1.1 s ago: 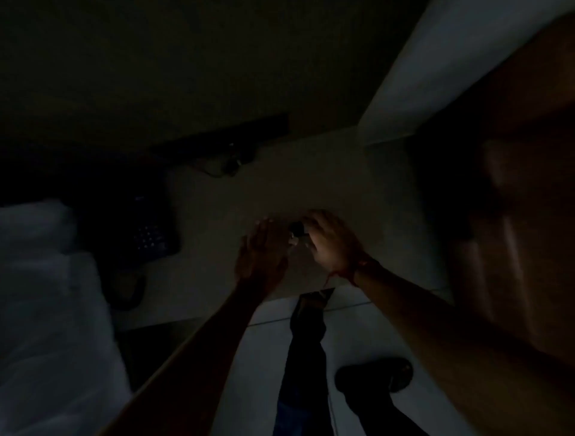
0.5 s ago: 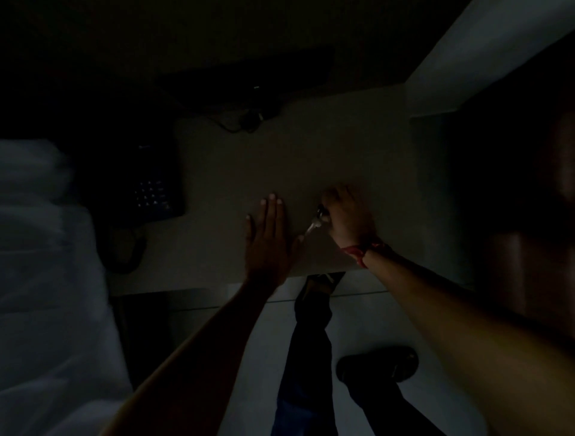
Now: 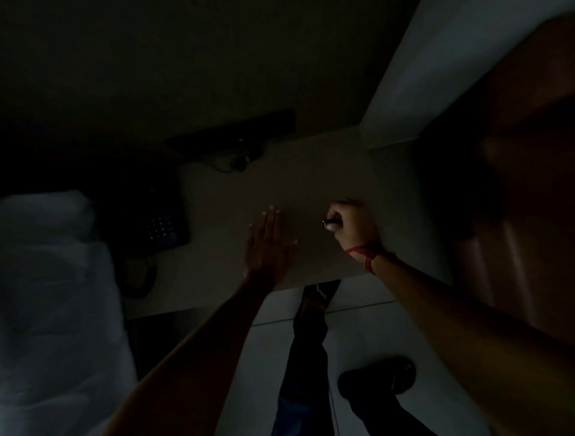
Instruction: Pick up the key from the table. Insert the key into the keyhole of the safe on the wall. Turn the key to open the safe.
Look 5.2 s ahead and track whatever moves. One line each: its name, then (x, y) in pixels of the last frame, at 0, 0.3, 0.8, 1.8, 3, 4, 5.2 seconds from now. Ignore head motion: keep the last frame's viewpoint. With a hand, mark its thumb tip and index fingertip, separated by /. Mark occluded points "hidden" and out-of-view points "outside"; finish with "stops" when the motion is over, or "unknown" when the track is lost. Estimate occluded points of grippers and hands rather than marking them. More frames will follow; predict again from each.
key with black fob: (332, 221) (450, 128) hidden hidden hidden hidden hidden
left hand: (294, 236)/(276, 209) (372, 132)/(359, 83) unknown
right hand: (335, 224)/(331, 220) (435, 147)/(443, 137) unknown

